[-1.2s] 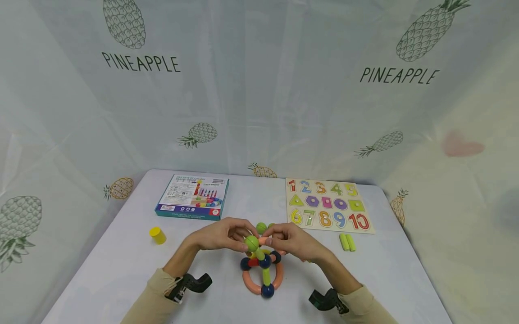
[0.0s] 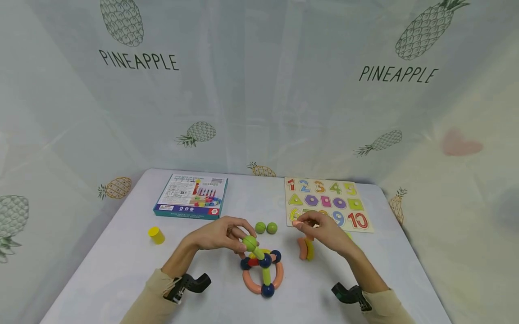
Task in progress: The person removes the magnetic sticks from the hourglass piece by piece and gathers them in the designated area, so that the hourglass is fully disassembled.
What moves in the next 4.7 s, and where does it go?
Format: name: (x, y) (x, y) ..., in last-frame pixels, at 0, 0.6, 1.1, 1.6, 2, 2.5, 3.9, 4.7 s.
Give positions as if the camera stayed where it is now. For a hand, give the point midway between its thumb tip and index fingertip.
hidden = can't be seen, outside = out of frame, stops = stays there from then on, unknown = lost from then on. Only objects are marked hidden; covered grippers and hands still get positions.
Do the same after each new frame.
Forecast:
curved pink magnetic stick: (303, 224) (320, 250) (317, 252) (316, 251) stops
green magnetic ball: (250, 243) (250, 242) (250, 243) (250, 242) (250, 241) (256, 236) (254, 235) (251, 223)
left hand: (251, 246) (250, 246) (251, 246) (251, 246) (252, 244) (258, 240) (257, 239) (254, 230)
right hand: (298, 229) (320, 246) (318, 250) (317, 248) (316, 237) (273, 233) (258, 250) (260, 251)

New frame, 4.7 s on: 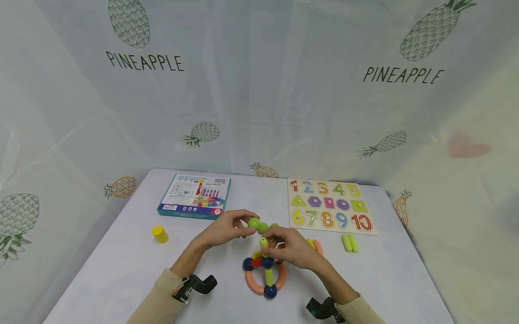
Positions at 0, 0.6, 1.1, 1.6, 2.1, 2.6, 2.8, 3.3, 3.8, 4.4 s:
short lime-green magnetic stick: (265, 248) (265, 247) (265, 247) (265, 247) (266, 249) (266, 247) (270, 245) (338, 231) (369, 242) (359, 243)
left hand: (257, 230) (252, 230) (253, 229) (258, 240) (264, 265) (265, 266) stops
right hand: (263, 251) (264, 252) (264, 253) (264, 253) (264, 254) (266, 252) (270, 248) (342, 233) (374, 241) (363, 241)

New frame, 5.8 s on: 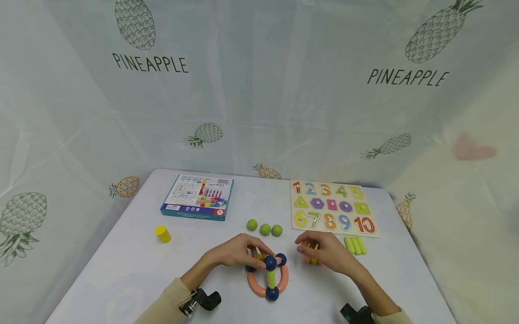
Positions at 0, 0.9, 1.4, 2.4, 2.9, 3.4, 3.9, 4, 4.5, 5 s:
right hand: (299, 250) (275, 269) (269, 269) (268, 273) stops

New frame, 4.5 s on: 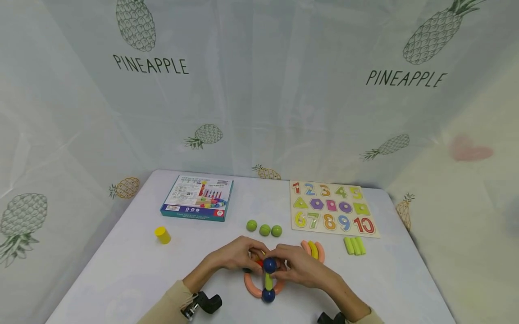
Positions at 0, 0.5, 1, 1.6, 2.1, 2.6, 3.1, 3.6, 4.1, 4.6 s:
dark blue magnetic ball: (270, 265) (267, 263) (266, 264) (267, 264) (267, 257) (265, 231) (263, 214) (261, 217) stops
right hand: (269, 275) (266, 273) (265, 272) (265, 272) (267, 267) (265, 236) (263, 216) (261, 220) (262, 215) (270, 235)

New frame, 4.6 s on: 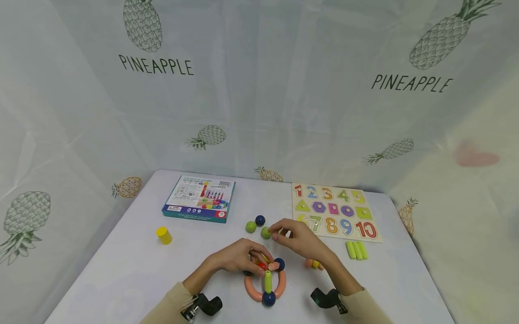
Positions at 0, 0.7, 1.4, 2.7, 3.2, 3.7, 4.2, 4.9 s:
short straight pink magnetic stick: (273, 265) (274, 266) (273, 266) (275, 264) (276, 264) (277, 263) (286, 256) (300, 250)
right hand: (272, 238) (275, 273) (272, 273) (273, 273) (276, 273) (277, 274) (286, 262) (298, 252)

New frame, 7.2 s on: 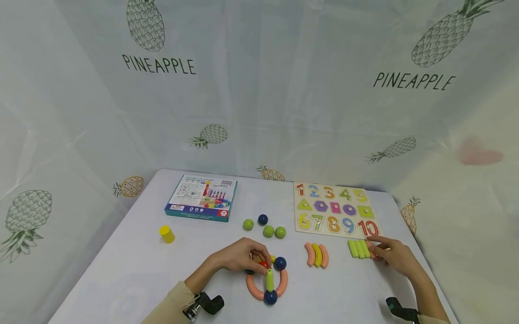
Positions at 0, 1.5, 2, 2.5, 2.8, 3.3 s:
short lime-green magnetic stick: (270, 280) (267, 280) (266, 282) (271, 275) (306, 251) (371, 238)
right hand: (374, 246) (269, 290) (265, 293) (271, 284) (305, 253) (377, 234)

